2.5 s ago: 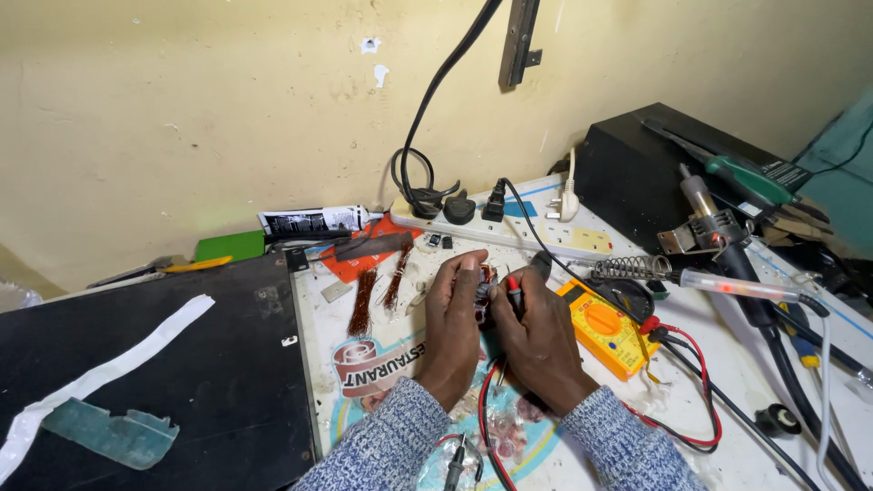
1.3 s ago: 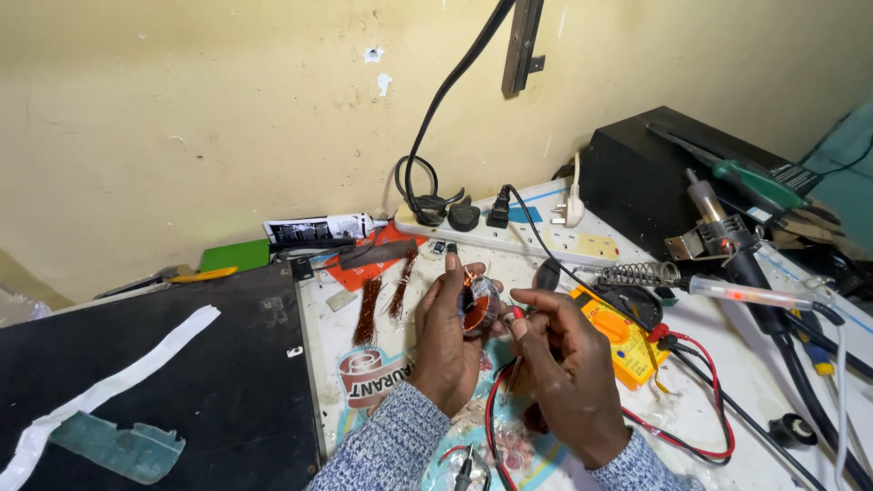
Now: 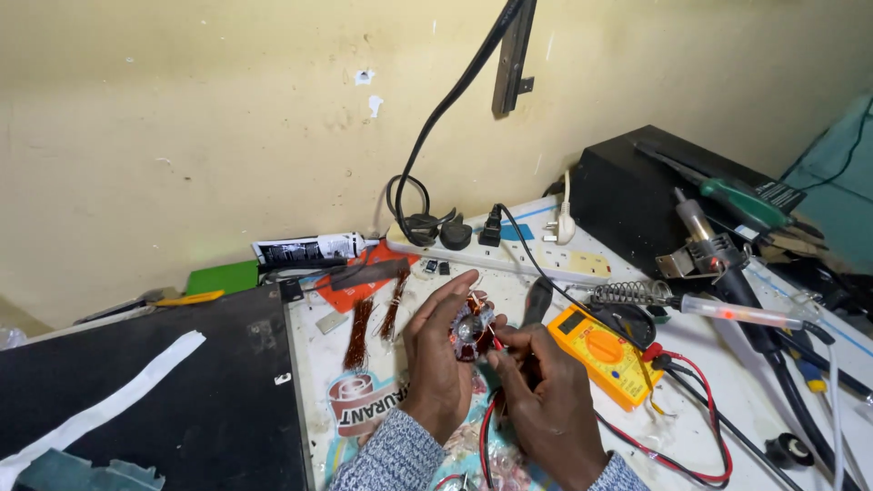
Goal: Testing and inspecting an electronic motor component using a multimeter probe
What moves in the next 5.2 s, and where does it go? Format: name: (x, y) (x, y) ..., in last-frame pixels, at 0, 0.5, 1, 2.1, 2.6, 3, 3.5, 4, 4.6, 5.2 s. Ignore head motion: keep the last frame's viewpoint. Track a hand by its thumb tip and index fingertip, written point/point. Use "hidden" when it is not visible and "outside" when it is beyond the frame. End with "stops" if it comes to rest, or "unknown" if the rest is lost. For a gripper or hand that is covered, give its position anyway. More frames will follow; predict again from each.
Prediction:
copper-wound motor stator: (472, 329) (469, 332) (469, 335) (473, 338) stops
red and grey multimeter probe: (499, 349) (497, 350) (497, 351) (502, 344) (513, 357) (517, 362) (520, 362) (521, 365) (528, 358) (535, 351)
left hand: (461, 289)/(475, 270) (454, 282)/(474, 281) (452, 279)/(474, 296) (464, 287)/(486, 304) (458, 283)/(478, 301) (454, 281)/(476, 300) (459, 301)/(473, 302) (462, 302)/(476, 308) (468, 307)/(480, 313) (466, 300)/(479, 303)
right hand: (494, 354)/(495, 341) (488, 356)/(489, 339) (491, 359)/(490, 343) (494, 349)/(495, 340) (491, 354)/(488, 334) (492, 353)/(486, 338) (489, 352)/(485, 335) (492, 358)/(488, 346) (494, 361)/(494, 352) (496, 354)/(506, 326)

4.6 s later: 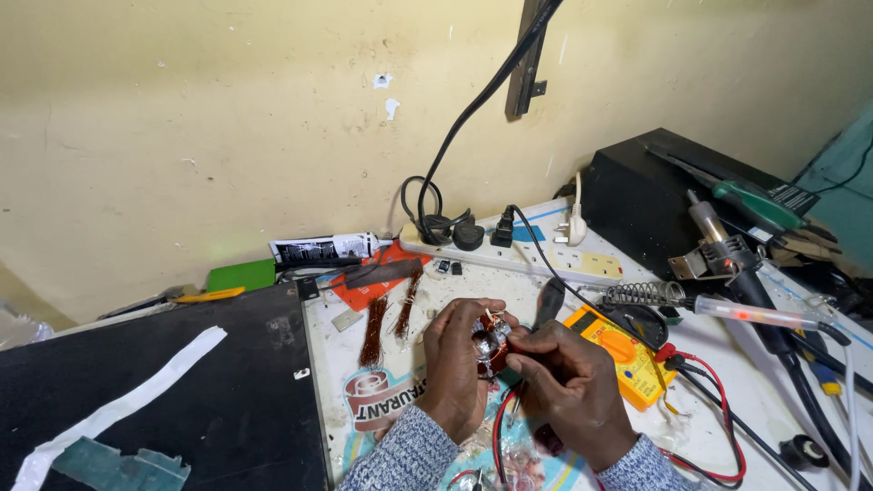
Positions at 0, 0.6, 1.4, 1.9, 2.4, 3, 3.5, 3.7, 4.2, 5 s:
copper-wound motor stator: (491, 344) (490, 338) (504, 339) (496, 344) (501, 348) (506, 350) (490, 351) (502, 348) (547, 336) (543, 342)
red and grey multimeter probe: (545, 354) (551, 347) (541, 333) (550, 346) (553, 341) (557, 332) (545, 358) (555, 343) (595, 329) (591, 330)
left hand: (486, 304)/(497, 310) (483, 297)/(495, 301) (497, 303)/(509, 308) (492, 307)/(504, 308) (494, 298)/(493, 313) (497, 303)/(492, 327) (475, 295)/(475, 325) (488, 290)/(495, 312) (532, 314)/(536, 303) (545, 325)/(542, 307)
right hand: (511, 358)/(511, 349) (513, 351)/(523, 323) (525, 332)/(534, 320) (517, 335)/(522, 332) (520, 333)/(527, 331) (529, 320)/(529, 336) (496, 366)/(510, 336) (510, 347)/(521, 335) (573, 304)/(568, 315) (564, 312)/(561, 321)

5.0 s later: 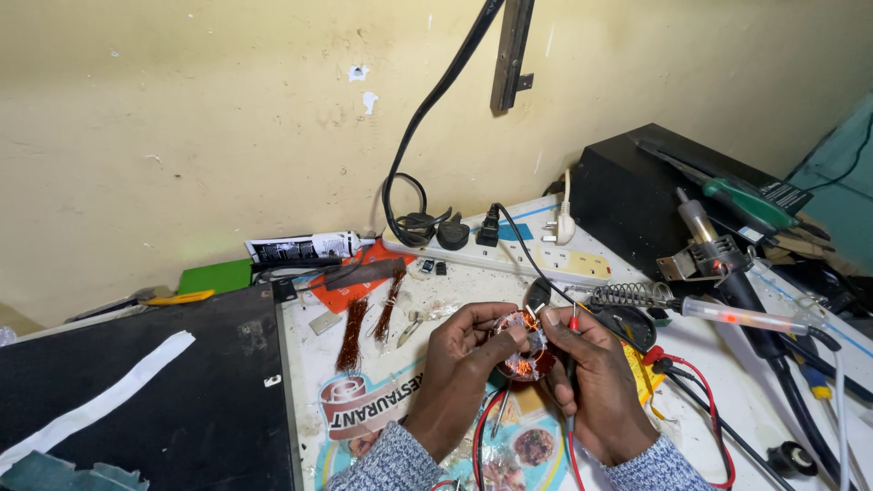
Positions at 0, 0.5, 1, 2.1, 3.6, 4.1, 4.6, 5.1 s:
copper-wound motor stator: (522, 346) (518, 351) (502, 312) (503, 330) (511, 344) (516, 336) (519, 330) (529, 328)
red and grey multimeter probe: (573, 334) (570, 335) (535, 353) (547, 333) (584, 347) (587, 339) stops
left hand: (522, 331)/(521, 311) (511, 321)/(521, 321) (496, 316)/(492, 305) (498, 318)/(496, 303) (487, 313)/(493, 309) (491, 314)/(493, 306) (504, 316)/(497, 307) (515, 329)/(512, 298)
right hand: (545, 316)/(542, 325) (538, 314)/(532, 327) (509, 336)/(502, 321) (514, 328)/(515, 342) (562, 317)/(558, 346) (555, 329)/(564, 353) (541, 334)/(546, 342) (531, 352)/(543, 324)

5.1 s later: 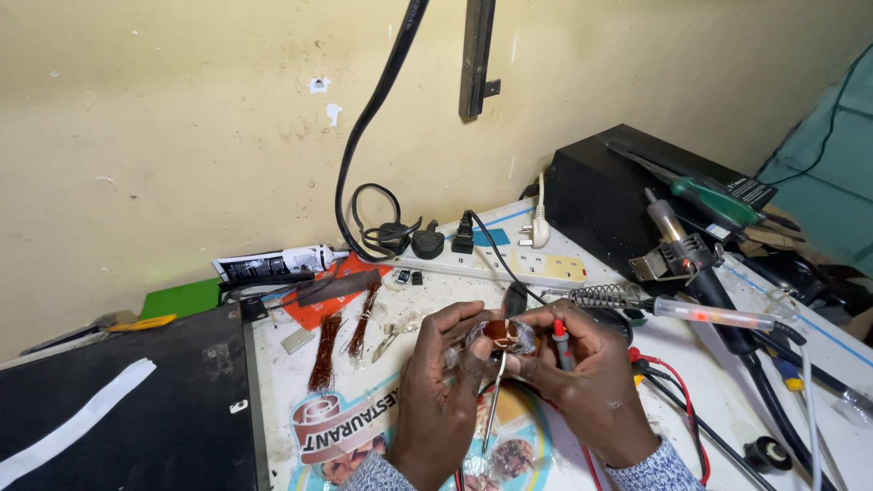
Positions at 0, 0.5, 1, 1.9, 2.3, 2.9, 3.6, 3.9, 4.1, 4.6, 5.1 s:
copper-wound motor stator: (499, 337) (502, 344) (503, 346) (501, 338) (504, 341) (502, 354) (502, 355) (494, 351) (490, 340) (473, 351) (472, 358)
red and grey multimeter probe: (561, 344) (573, 347) (577, 353) (579, 349) (574, 339) (557, 342) (564, 339) (556, 339) (557, 342) (543, 357) (543, 357)
left hand: (482, 340)/(480, 307) (473, 344)/(478, 311) (498, 369)/(488, 313) (484, 359)/(482, 308) (482, 340)/(486, 324) (470, 341)/(476, 341) (497, 348)/(498, 324) (489, 343)/(488, 324) (482, 353)/(488, 324) (468, 369)/(477, 338) (460, 375)/(477, 344)
right hand: (503, 360)/(515, 331) (500, 360)/(515, 329) (522, 345)/(524, 334) (502, 362)/(534, 341) (516, 352)/(536, 336) (500, 356)/(520, 341) (520, 334)/(526, 338) (515, 330)/(516, 333) (502, 352)/(513, 332) (489, 376)/(495, 349) (496, 363)/(491, 348)

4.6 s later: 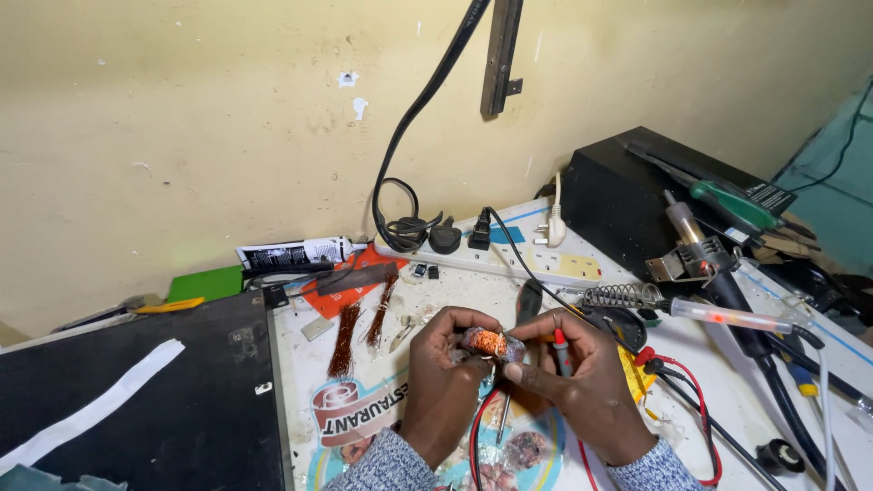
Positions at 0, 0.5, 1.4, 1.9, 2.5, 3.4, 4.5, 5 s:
copper-wound motor stator: (492, 344) (492, 350) (493, 321) (507, 332) (480, 337) stops
left hand: (487, 361)/(497, 331) (480, 367)/(497, 336) (487, 340)/(476, 306) (486, 308)/(510, 320) (486, 311)/(468, 317) (497, 318)/(479, 324) (497, 317)/(497, 319) (492, 308)/(491, 321)
right hand: (507, 369)/(514, 343) (516, 356)/(510, 341) (512, 344)/(518, 322) (506, 353)/(517, 327) (509, 346)/(511, 327) (522, 339)/(522, 341) (516, 342)/(520, 341) (516, 339)/(517, 350)

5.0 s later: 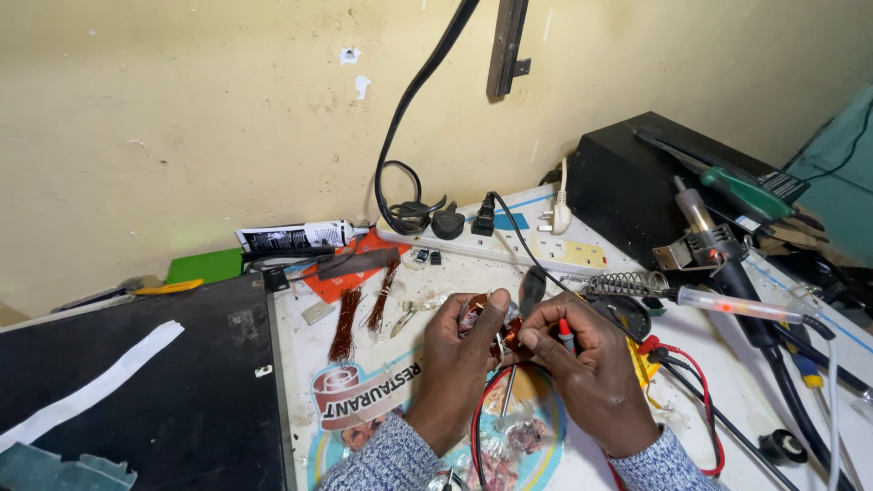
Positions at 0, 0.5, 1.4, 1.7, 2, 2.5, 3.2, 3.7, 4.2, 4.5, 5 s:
copper-wound motor stator: (491, 325) (490, 324) (502, 326) (495, 333) (486, 330) (490, 342) (477, 361) (475, 362) (481, 324) (498, 323) (493, 314)
red and grey multimeter probe: (566, 337) (583, 337) (573, 342) (603, 329) (591, 331) (555, 359) (539, 367) (532, 368) (546, 349) (556, 333) (550, 322)
left hand: (500, 296)/(498, 309) (501, 297)/(505, 306) (518, 309)/(513, 322) (505, 308)/(512, 320) (473, 288)/(477, 310) (476, 288)/(485, 322) (467, 288)/(497, 333) (462, 286)/(493, 338) (437, 278)/(477, 310) (488, 314)/(502, 293) (465, 296)/(491, 286)
right hand: (524, 328)/(525, 339) (528, 331)/(554, 331) (546, 341)/(565, 345) (567, 323)/(583, 327) (558, 326)/(561, 321) (506, 356)/(509, 342) (490, 388)/(506, 373) (484, 390)/(500, 372) (500, 349)/(509, 325) (522, 324)/(521, 309) (549, 322)/(533, 285)

